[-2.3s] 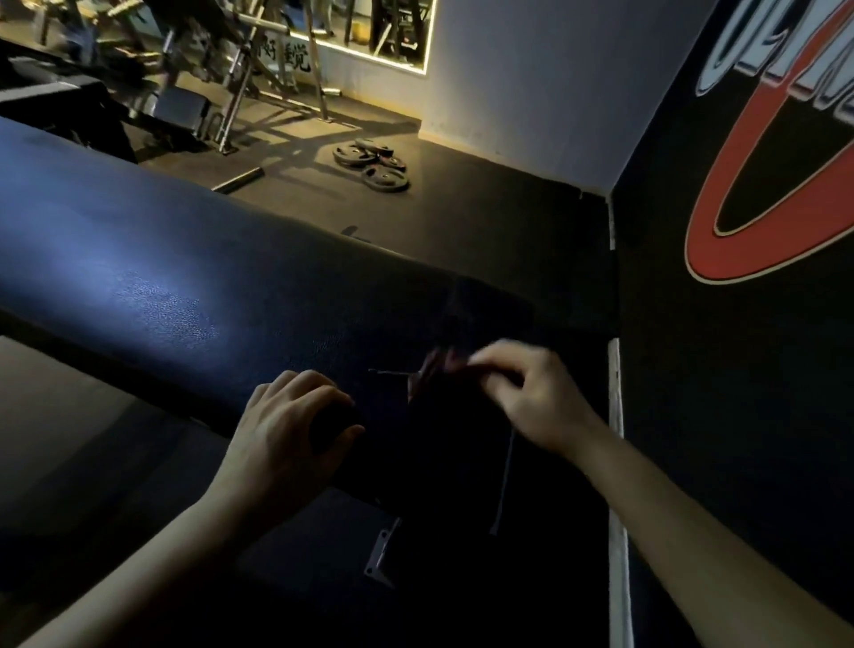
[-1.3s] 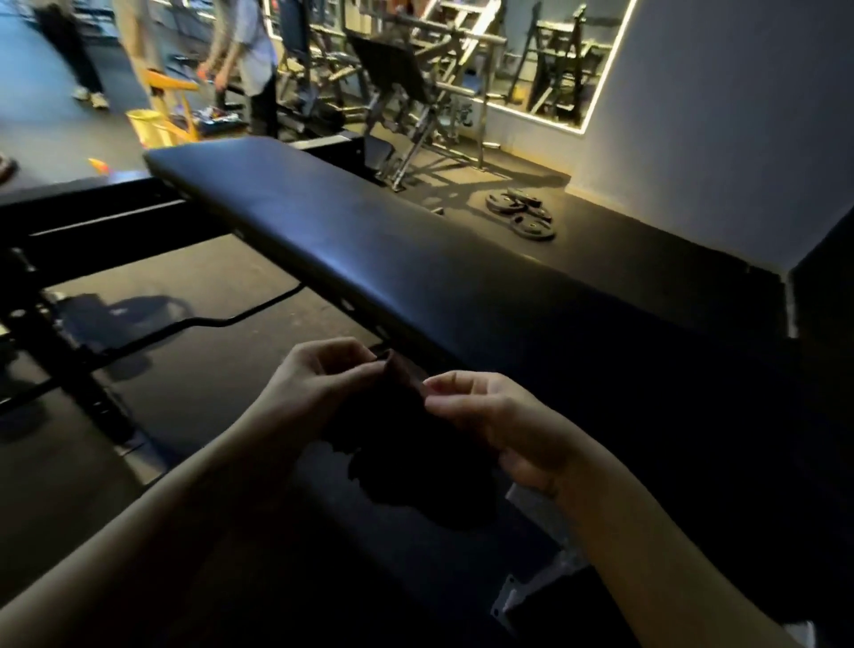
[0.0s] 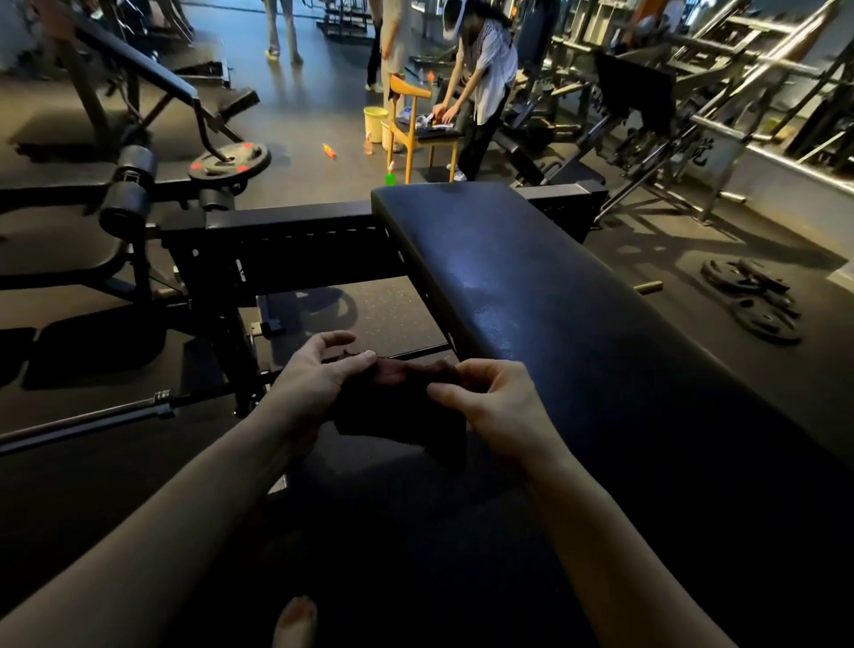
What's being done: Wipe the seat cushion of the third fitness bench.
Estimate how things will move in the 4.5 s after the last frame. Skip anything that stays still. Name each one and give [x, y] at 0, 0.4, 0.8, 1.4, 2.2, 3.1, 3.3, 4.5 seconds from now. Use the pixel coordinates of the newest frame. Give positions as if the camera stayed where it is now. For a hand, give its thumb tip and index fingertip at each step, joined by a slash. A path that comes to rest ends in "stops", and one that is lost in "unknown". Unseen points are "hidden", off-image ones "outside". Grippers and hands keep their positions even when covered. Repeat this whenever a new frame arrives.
dark red cleaning cloth: [400, 404] [367, 321] [347, 259] [340, 248] [373, 225] [390, 259] [376, 235] [388, 250]
left hand: [380, 357]/[364, 337] [362, 314]/[367, 309] [347, 244]/[340, 248] [340, 240]/[345, 242] [379, 223]/[375, 212] [399, 259]/[399, 248] [377, 228]/[378, 218] [393, 245]/[389, 244]
right hand: [437, 387]/[433, 381] [386, 311]/[387, 289] [362, 242]/[370, 239] [360, 238]/[357, 230] [403, 218]/[412, 216] [407, 217]/[411, 213] stops

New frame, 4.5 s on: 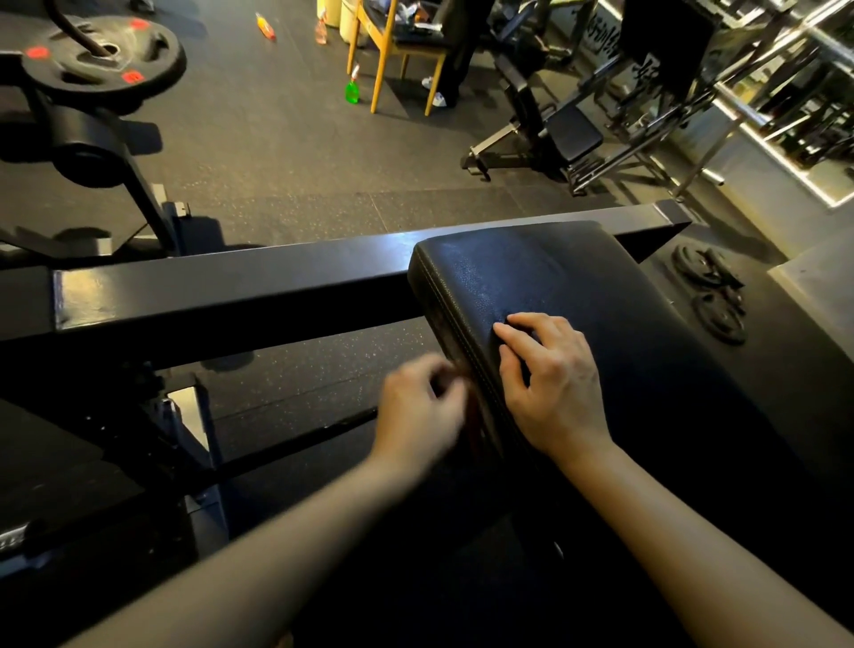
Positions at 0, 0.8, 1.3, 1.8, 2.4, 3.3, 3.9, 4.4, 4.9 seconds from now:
dark red cleaning cloth: [460, 398] [403, 284] [460, 392] [411, 300] [445, 353] [434, 341] [425, 328] [503, 517] [510, 510]
left hand: [466, 382]/[465, 389] [410, 281]/[382, 272] [468, 425]/[470, 386] [433, 319]/[422, 301] [450, 363]/[444, 347] [435, 321]/[428, 330] [432, 325]/[428, 323] [512, 535]/[510, 519] [520, 497]/[520, 491]
right hand: [509, 346]/[504, 325] [512, 346]/[503, 325] [512, 347]/[505, 325] [512, 346]/[504, 325] [515, 348]/[505, 327] [514, 346]/[506, 326] [514, 347]/[505, 328] [553, 397]/[539, 374] [649, 574]/[638, 525]

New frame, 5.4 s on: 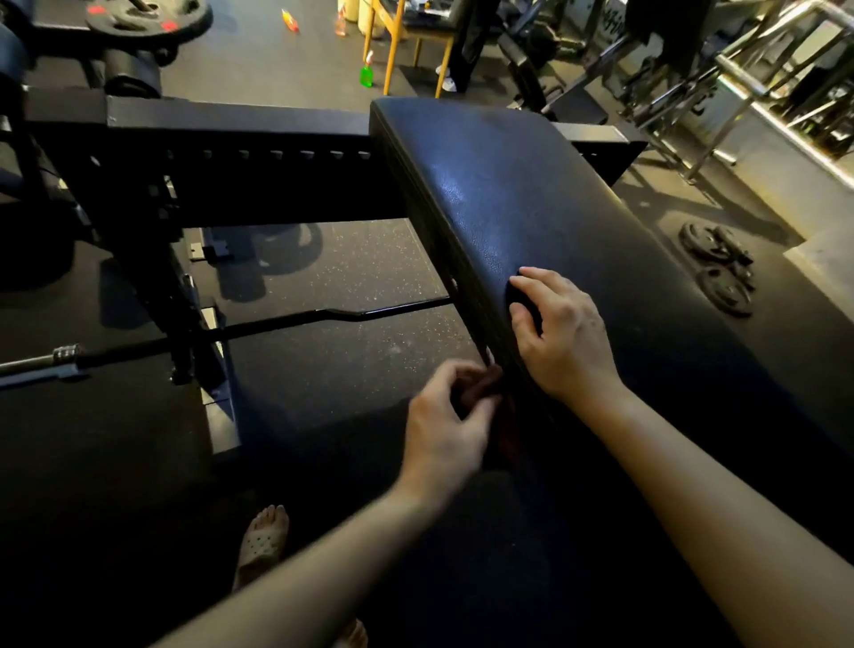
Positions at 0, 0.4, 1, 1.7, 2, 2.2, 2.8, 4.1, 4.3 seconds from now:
dark red cleaning cloth: [488, 408] [469, 350] [489, 386] [449, 298] [453, 308] [473, 347] [488, 396] [504, 389] [444, 269]
left hand: [490, 396]/[492, 376] [472, 342]/[475, 332] [500, 383]/[507, 366] [451, 288]/[454, 282] [457, 293]/[464, 286] [477, 340]/[479, 336] [487, 381]/[490, 379] [501, 389]/[506, 374] [444, 262]/[446, 247]

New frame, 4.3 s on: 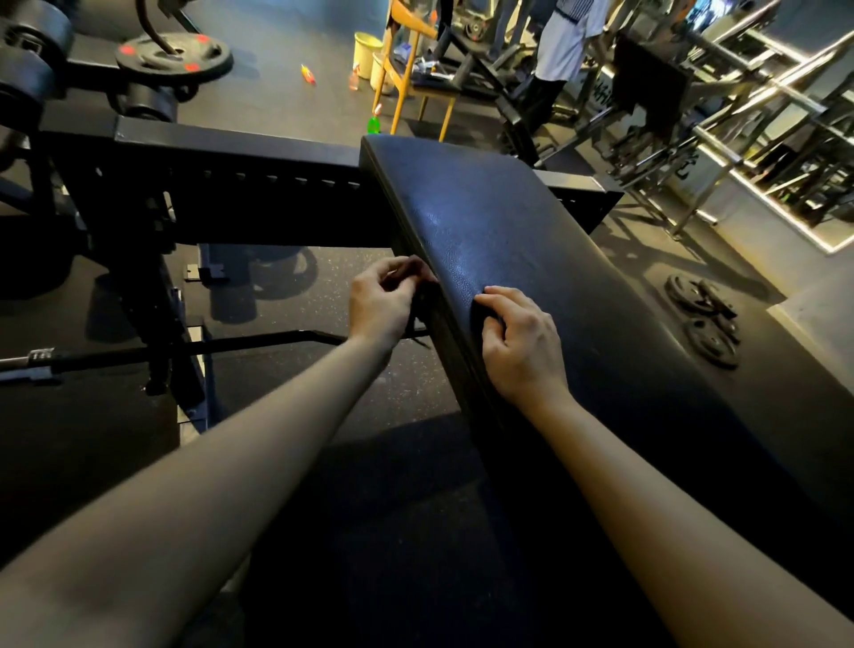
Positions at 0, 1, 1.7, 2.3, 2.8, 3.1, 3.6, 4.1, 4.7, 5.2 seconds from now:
dark red cleaning cloth: [412, 285] [473, 426] [489, 593] outside outside outside outside outside outside outside
left hand: [413, 278]/[416, 264] [465, 446]/[478, 424] [497, 617]/[480, 550] outside outside outside outside outside outside outside
right hand: [490, 316]/[478, 295] [562, 413]/[540, 394] [644, 645]/[631, 582] outside outside stops

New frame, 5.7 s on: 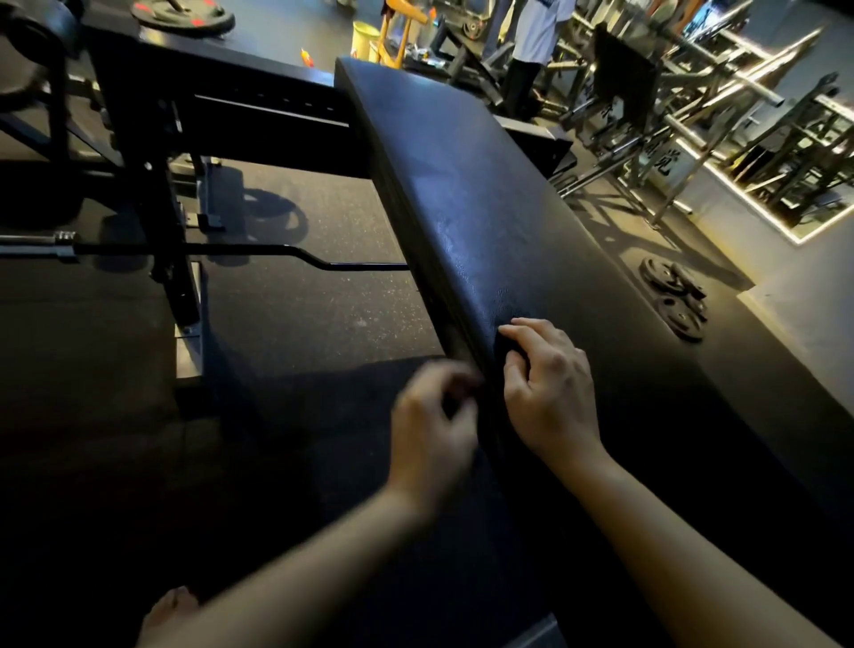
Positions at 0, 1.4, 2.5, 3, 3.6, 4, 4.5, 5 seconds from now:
dark red cleaning cloth: [462, 394] [405, 224] [430, 332] [466, 407] [454, 385] [485, 494] [480, 454] [497, 454]
left hand: [467, 398]/[477, 378] [399, 242]/[403, 213] [435, 332]/[435, 336] [472, 409]/[487, 396] [460, 369]/[472, 362] [487, 460]/[501, 453] [477, 450]/[487, 422] [491, 458]/[512, 448]
right hand: [512, 354]/[499, 329] [482, 280]/[487, 283] [526, 364]/[517, 355] [528, 365]/[519, 355] [527, 363]/[519, 356] [529, 365]/[519, 360] [535, 363]/[522, 359] [540, 366]/[522, 358]

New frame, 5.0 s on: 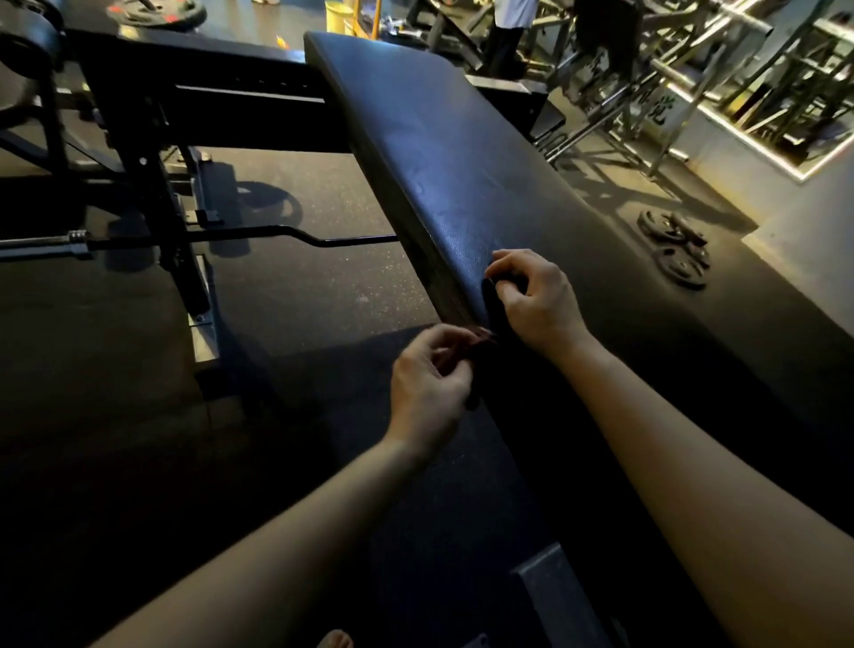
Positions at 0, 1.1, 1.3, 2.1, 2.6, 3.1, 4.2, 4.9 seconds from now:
dark red cleaning cloth: [467, 354] [501, 585] [502, 625] outside outside outside outside outside
left hand: [464, 360]/[477, 345] [485, 558]/[500, 545] [501, 597]/[494, 569] [593, 624]/outside outside/[614, 625] outside outside outside
right hand: [503, 282]/[487, 278] [581, 588]/[549, 596] [551, 618]/[545, 612] outside outside outside outside outside

